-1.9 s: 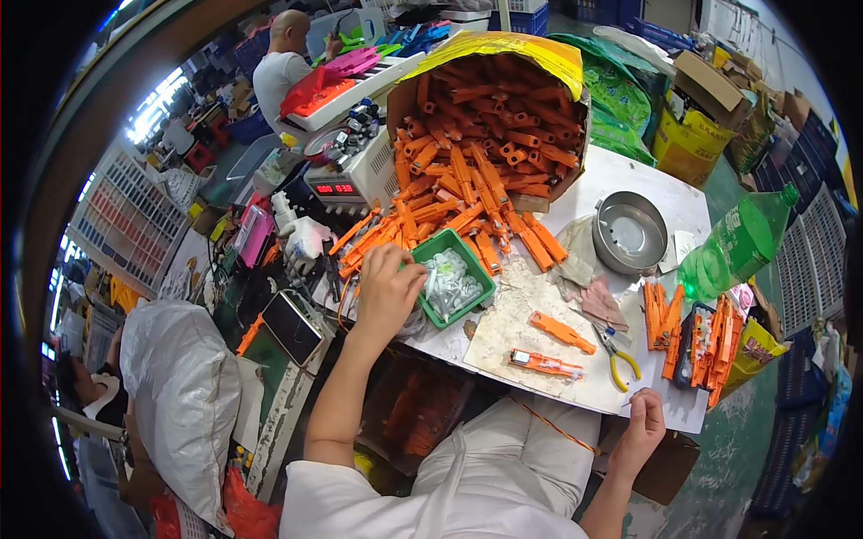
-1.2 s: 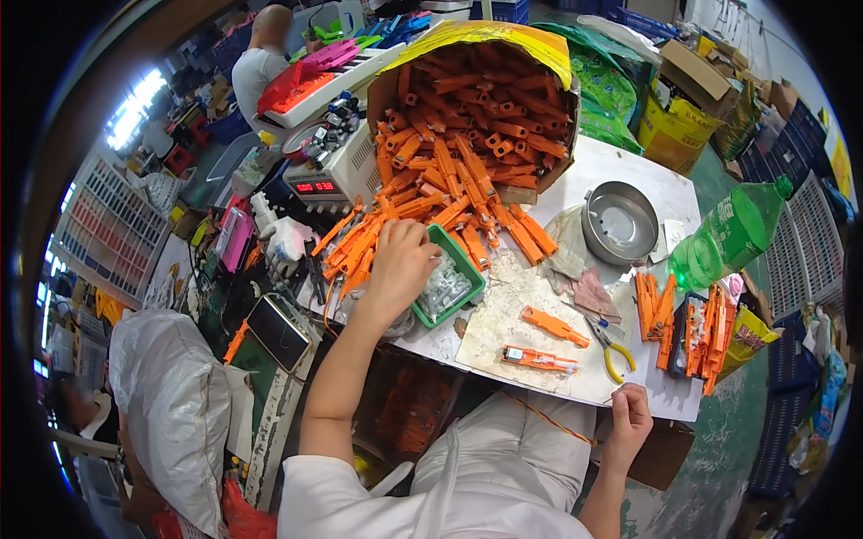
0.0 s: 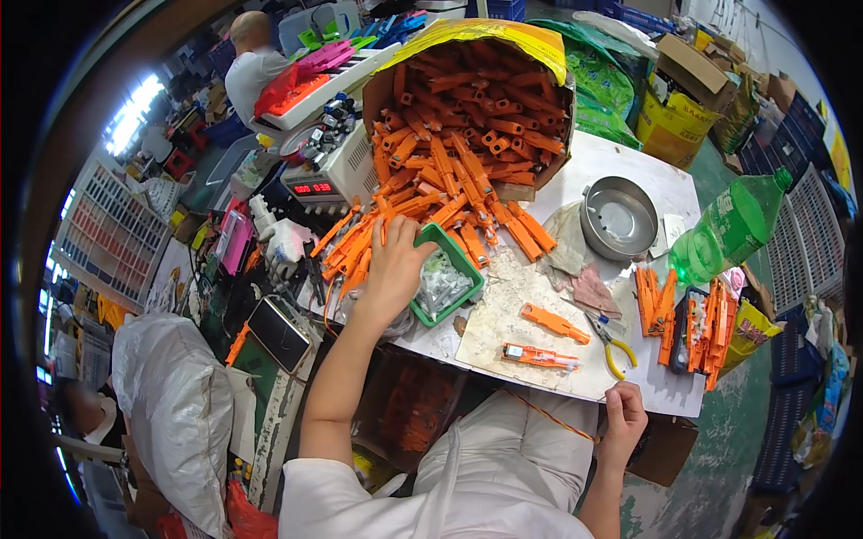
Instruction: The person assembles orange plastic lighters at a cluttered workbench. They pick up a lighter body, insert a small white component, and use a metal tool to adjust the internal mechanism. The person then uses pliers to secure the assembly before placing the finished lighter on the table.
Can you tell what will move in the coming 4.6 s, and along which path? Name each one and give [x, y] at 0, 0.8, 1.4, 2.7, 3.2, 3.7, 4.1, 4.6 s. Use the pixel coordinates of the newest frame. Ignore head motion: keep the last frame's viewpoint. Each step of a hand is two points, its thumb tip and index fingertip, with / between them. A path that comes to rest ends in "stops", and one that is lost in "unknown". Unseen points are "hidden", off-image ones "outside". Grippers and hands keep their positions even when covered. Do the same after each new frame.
left hand: [409, 260]/[434, 249] [426, 334]/[425, 300] [414, 311]/[397, 272] [416, 271]/[419, 257] [427, 270]/[427, 257] [340, 228]/[333, 220] [397, 277]/[395, 262] [428, 274]/[429, 262]

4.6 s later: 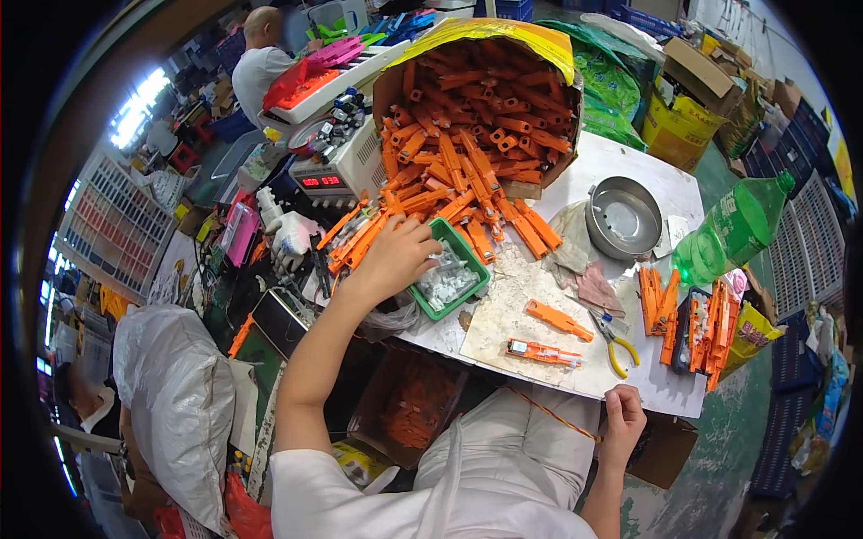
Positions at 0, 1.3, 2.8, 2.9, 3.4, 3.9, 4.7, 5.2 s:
left hand: [434, 269]/[435, 257] [435, 294]/[431, 288] [548, 407]/[553, 402] [546, 406]/[553, 401] [546, 399]/[551, 405] [539, 396]/[548, 394] [523, 381]/[526, 354] [524, 381]/[528, 357]

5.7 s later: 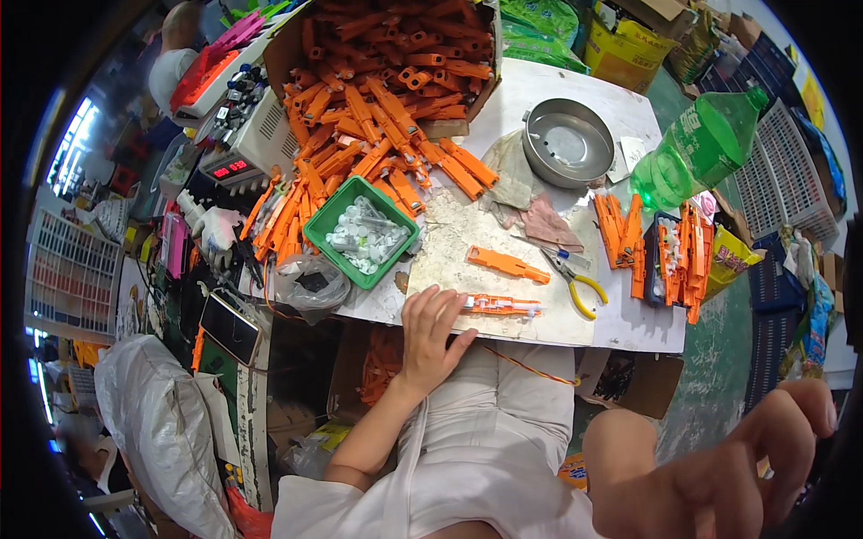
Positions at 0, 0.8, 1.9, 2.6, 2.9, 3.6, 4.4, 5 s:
orange lighter body with internal mechanism: [499, 306] [502, 303] [494, 311] [494, 312] [499, 312] [503, 319] [508, 308] [514, 322]
orange lighter cover shell: [507, 264] [516, 261] [493, 305] [494, 305] [499, 307] [502, 314] [508, 302] [514, 316]
left hand: [473, 330]/[462, 297] [488, 270]/[491, 246] [473, 317]/[475, 292] [476, 316]/[474, 292] [480, 314]/[473, 295] [474, 321]/[473, 291] [474, 313]/[475, 285] [492, 335]/[485, 321]

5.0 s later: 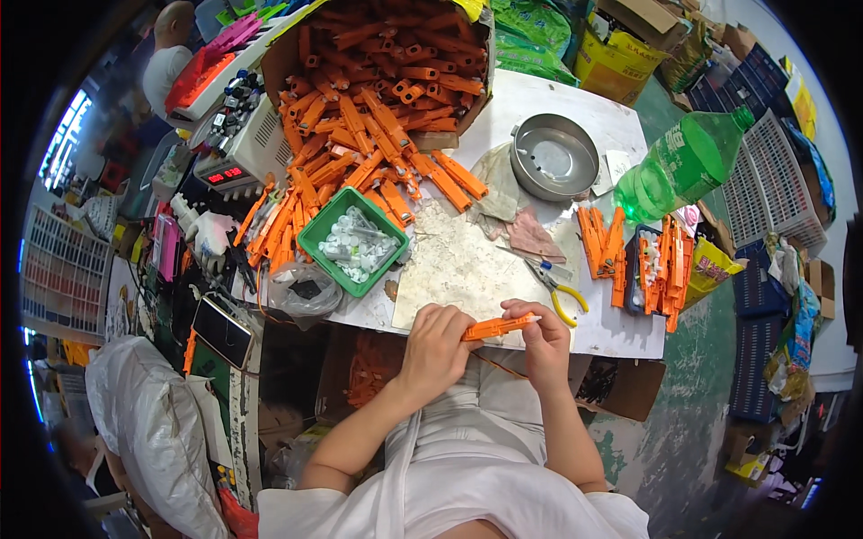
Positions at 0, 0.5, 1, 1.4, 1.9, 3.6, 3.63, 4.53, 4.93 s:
orange lighter body with internal mechanism: [498, 329] [509, 331] [504, 332] [481, 316] [487, 325] [556, 216] stops
orange lighter cover shell: [498, 323] [508, 328] [504, 330] [481, 314] [487, 323] [556, 215] stops
twisted orange test cable: [506, 371] [506, 371] [506, 371] [506, 371] [521, 372] [538, 363] stops
left hand: [476, 341]/[470, 328] [505, 344]/[506, 326] [504, 345]/[515, 330] [471, 330]/[494, 312] [479, 336]/[500, 316] [472, 286]/[475, 275] stops
right hand: [526, 322]/[512, 315] [537, 302]/[520, 311] [528, 286]/[512, 293] [613, 375]/[598, 376] [562, 348]/[561, 349] [547, 243]/[559, 260] stops

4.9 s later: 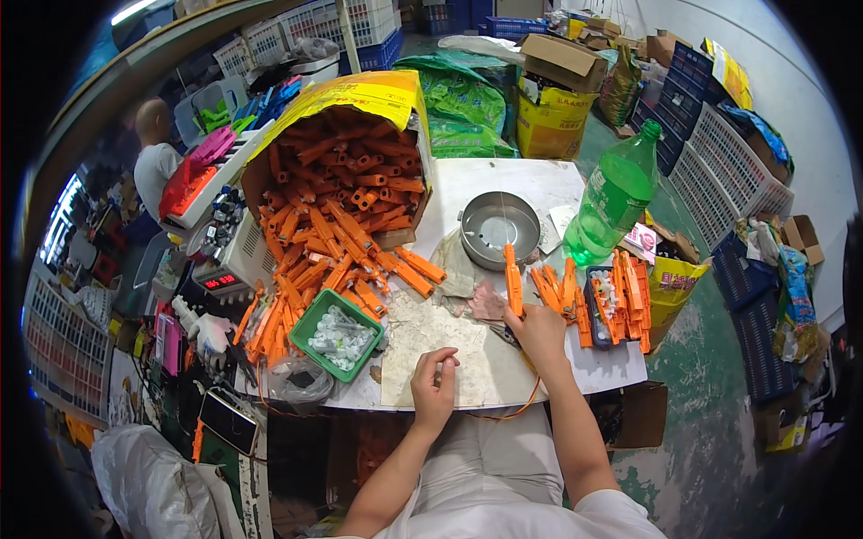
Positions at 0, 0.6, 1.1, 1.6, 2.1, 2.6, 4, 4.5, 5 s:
assembled orange lighter: [409, 275] [409, 275] [409, 275] [409, 275] [416, 285] [483, 334] [490, 352] [467, 373] [463, 375]
twisted orange test cable: [515, 414] [515, 420] [495, 426] [481, 452] [464, 482] [488, 447] [486, 433] hidden hidden
left hand: [449, 360]/[454, 352] [451, 359]/[455, 352] [458, 356]/[460, 347] [462, 361]/[465, 348] [421, 289]/[427, 279] [486, 382]/[488, 374] [478, 375]/[468, 346] [481, 381]/[469, 354] [478, 385]/[464, 354]
right hand: [507, 309]/[522, 320] [506, 310]/[521, 318] [512, 305]/[507, 316] [411, 467]/[422, 451] [491, 432]/[498, 436] [481, 398]/[498, 387] [487, 388]/[502, 387] [472, 410]/[488, 406] [468, 413]/[486, 411]

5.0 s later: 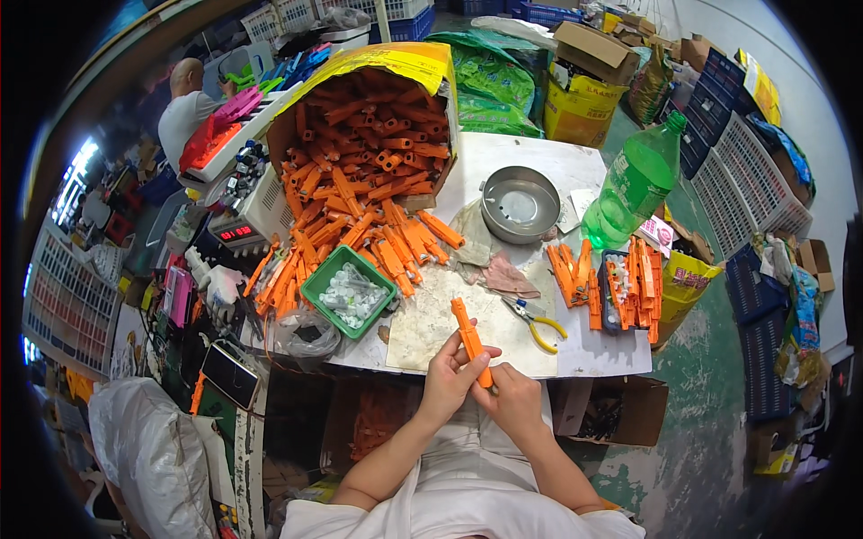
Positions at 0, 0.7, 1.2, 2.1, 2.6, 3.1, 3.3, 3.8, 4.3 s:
assembled orange lighter: [472, 342] [462, 343] [473, 360] [468, 368] [470, 372] [471, 368] [474, 370] [474, 355] [476, 362]
small blue-handled screwdriver: [514, 300] [514, 300] [518, 301] [529, 355] [521, 358] [521, 377] [524, 378] [516, 390] [511, 392]
left hand: [485, 354]/[474, 322] [472, 348]/[469, 323] [480, 368]/[485, 344] [474, 381]/[483, 355] [476, 384]/[486, 358] [478, 382]/[487, 355] [480, 384]/[489, 355] [478, 363]/[483, 338] [483, 372]/[487, 347]
right hand: [472, 383]/[490, 382] [545, 388]/[552, 379] [514, 313]/[529, 301] [527, 363]/[524, 355] [533, 373]/[529, 361] [528, 380]/[520, 377] [531, 384]/[523, 377] [526, 396]/[521, 383] [533, 403]/[519, 388]

